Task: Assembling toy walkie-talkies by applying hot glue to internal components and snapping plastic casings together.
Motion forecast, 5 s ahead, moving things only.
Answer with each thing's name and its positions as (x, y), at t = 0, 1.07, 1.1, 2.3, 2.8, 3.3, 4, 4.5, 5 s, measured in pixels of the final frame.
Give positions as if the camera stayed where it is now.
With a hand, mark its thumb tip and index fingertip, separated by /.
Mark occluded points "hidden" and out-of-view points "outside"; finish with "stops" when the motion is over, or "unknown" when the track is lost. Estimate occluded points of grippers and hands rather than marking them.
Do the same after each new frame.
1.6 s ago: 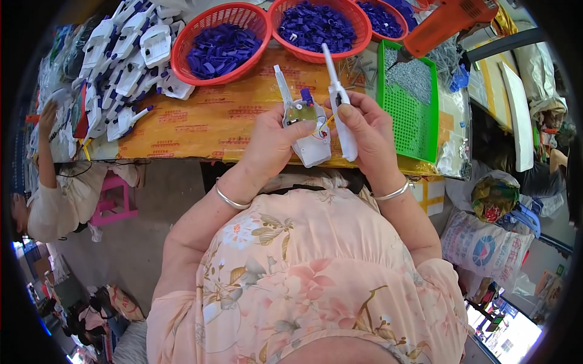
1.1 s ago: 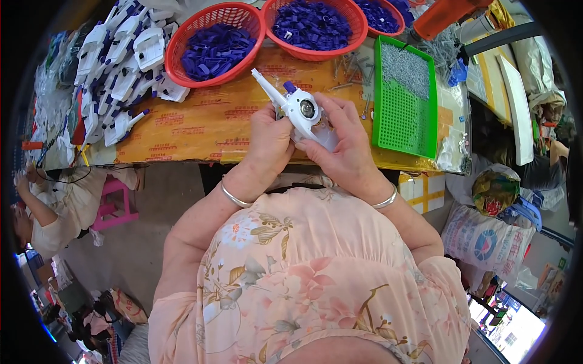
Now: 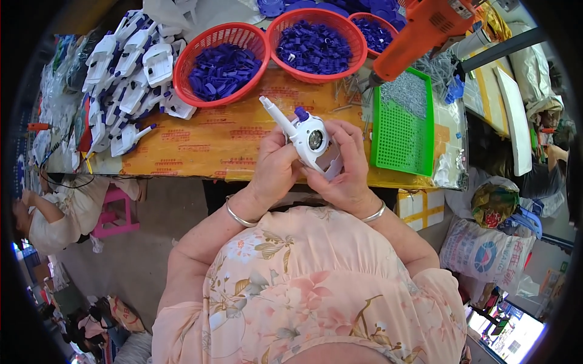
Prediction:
white toy walkie-talkie casing: (314, 146) (328, 139) (330, 138) (335, 136) (328, 129) (324, 129) (321, 130) stops
small purple side button: hidden hidden hidden hidden (287, 134) (300, 133) stops
left hand: (306, 141)/(311, 121) (316, 147)/(327, 124) (316, 148)/(327, 124) (229, 76)/(235, 69) (285, 134)/(294, 118) (302, 138)/(301, 125) (302, 142)/(300, 125) (301, 142)/(297, 125) (300, 143)/(290, 127)
right hand: (310, 167)/(328, 124) (317, 155)/(338, 118) (319, 155)/(339, 118) (326, 155)/(346, 120) (320, 150)/(339, 115) (314, 154)/(335, 116) (308, 155)/(333, 114) (308, 157)/(334, 114) (311, 160)/(335, 115)

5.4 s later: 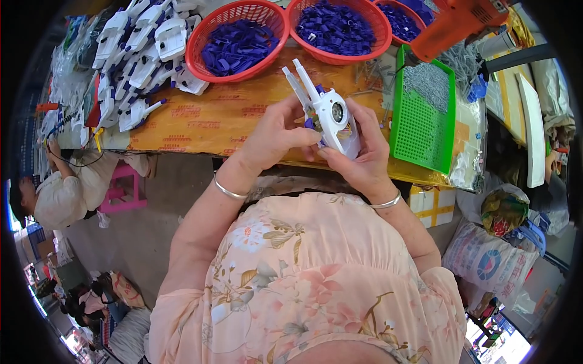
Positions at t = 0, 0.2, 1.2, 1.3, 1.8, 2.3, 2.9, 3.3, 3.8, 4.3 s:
white toy walkie-talkie casing: (334, 121) (333, 122) (327, 128) (327, 128) (327, 127) (327, 128) (325, 126) (327, 126) (322, 123) (321, 129)
left hand: (318, 132)/(321, 97) (318, 139)/(326, 104) (315, 144)/(325, 99) (314, 145)/(326, 100) (315, 143)/(324, 101) (314, 145)/(322, 104) (315, 146)/(322, 104) (315, 143)/(322, 106) (321, 141)/(325, 103) (326, 142)/(326, 106)
right hand: (325, 151)/(348, 102) (325, 152)/(345, 105) (326, 150)/(342, 110) (327, 151)/(341, 110) (329, 153)/(343, 111) (328, 153)/(342, 111) (329, 153)/(341, 110) (329, 151)/(343, 110) (326, 149)/(338, 108) (327, 150)/(338, 114)

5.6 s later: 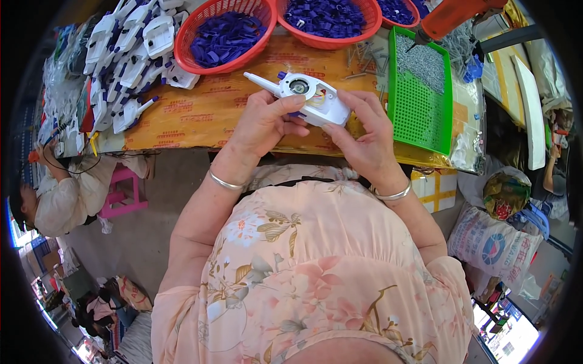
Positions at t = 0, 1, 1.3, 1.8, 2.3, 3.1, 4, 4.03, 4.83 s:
white toy walkie-talkie casing: (312, 98) (319, 97) (320, 96) (322, 98) (323, 104) (325, 106) (327, 106) (327, 106) (324, 111)
small purple side button: (294, 113) (294, 101) (295, 100) (296, 103) (298, 108) (300, 110) (302, 108) (302, 108) hidden
left hand: (297, 100)/(303, 92) (302, 104)/(309, 90) (299, 105)/(308, 89) (302, 109)/(309, 89) (305, 114)/(311, 90) (309, 117)/(313, 90) (312, 116)/(315, 89) (311, 116)/(315, 90) (314, 116)/(312, 84)
right hand: (332, 127)/(342, 95) (340, 129)/(340, 104) (340, 129)/(341, 105) (340, 131)/(341, 107) (336, 132)/(345, 98) (328, 130)/(346, 94) (329, 131)/(350, 96) (329, 131)/(350, 96) (326, 134)/(343, 101)

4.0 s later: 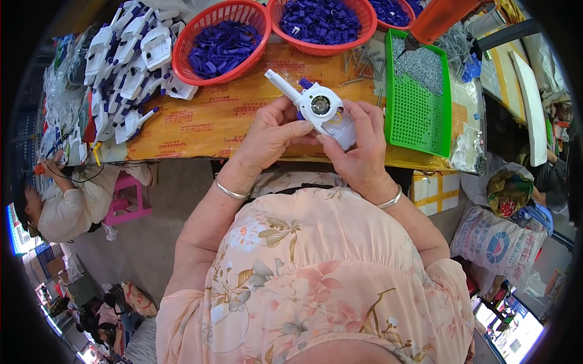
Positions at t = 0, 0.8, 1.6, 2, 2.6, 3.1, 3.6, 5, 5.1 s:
white toy walkie-talkie casing: (325, 113) (322, 118) (288, 130) (294, 138) (299, 127) (307, 122) (320, 131) (324, 129) (322, 126)
small purple side button: (301, 116) hidden hidden hidden hidden hidden hidden (298, 134) (298, 129)
flat purple plastic cover: hidden hidden hidden hidden outside (100, 141) (41, 174) hidden hidden
left hand: (310, 124)/(313, 97) (312, 124)/(310, 92) (269, 129)/(278, 111) (281, 145)/(284, 111) (290, 136)/(295, 105) (303, 124)/(309, 114) (310, 134)/(313, 116) (313, 142)/(309, 110) (313, 136)/(309, 109)
right hand: (328, 138)/(348, 103) (325, 141)/(341, 107) (337, 92)/(341, 61) outside outside (102, 106)/(111, 102) (142, 179)/(141, 165) (326, 150)/(344, 109) (326, 147)/(341, 105)

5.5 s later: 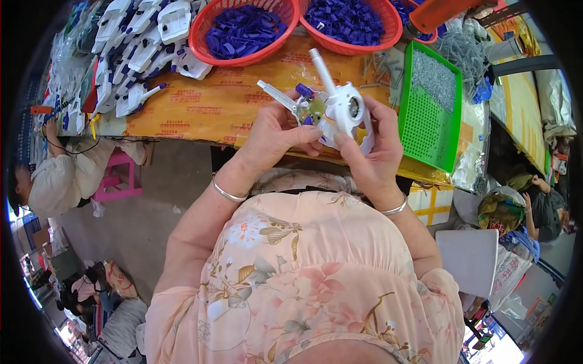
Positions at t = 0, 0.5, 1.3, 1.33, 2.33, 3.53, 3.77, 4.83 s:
white toy walkie-talkie casing: (335, 114) (327, 118) (324, 121) (324, 121) (324, 121) (326, 116) (325, 116) (332, 115)
small purple side button: (308, 120) (297, 117) (299, 130) (299, 130) (299, 127) (303, 123) (301, 125) (299, 113)
left hand: (319, 129)/(317, 95) (307, 123)/(310, 95) (293, 109)/(304, 107) (293, 109)/(304, 107) (282, 106)/(300, 107) (302, 118)/(297, 114) (299, 116)/(295, 113) (301, 113)/(296, 110)
right hand: (341, 137)/(362, 102) (333, 135)/(346, 92) (326, 138)/(341, 97) (326, 138)/(341, 97) (329, 138)/(342, 96) (334, 133)/(353, 91) (333, 133)/(352, 90) (342, 131)/(359, 90)

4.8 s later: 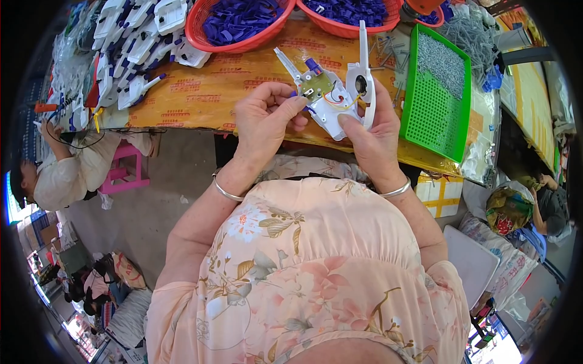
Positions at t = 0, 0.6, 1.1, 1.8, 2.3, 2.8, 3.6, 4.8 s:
white toy walkie-talkie casing: (333, 100) (335, 103) (335, 104) (336, 106) (344, 107) (342, 108) (328, 110) (331, 102)
small purple side button: (300, 99) (301, 102) (300, 104) (298, 107) (307, 113) (303, 112) (293, 120) (298, 116)
left hand: (301, 98)/(296, 96) (304, 101)/(298, 98) (309, 106)/(302, 97) (309, 111)/(298, 110) (316, 115)/(303, 118) (314, 113)/(300, 118) (320, 130)/(319, 84) (299, 118)/(303, 96)
right hand: (345, 117)/(362, 74) (346, 119)/(358, 77) (349, 122)/(361, 82) (348, 128)/(367, 81) (351, 130)/(367, 84) (352, 129)/(367, 83) (348, 129)/(351, 81) (339, 123)/(357, 78)

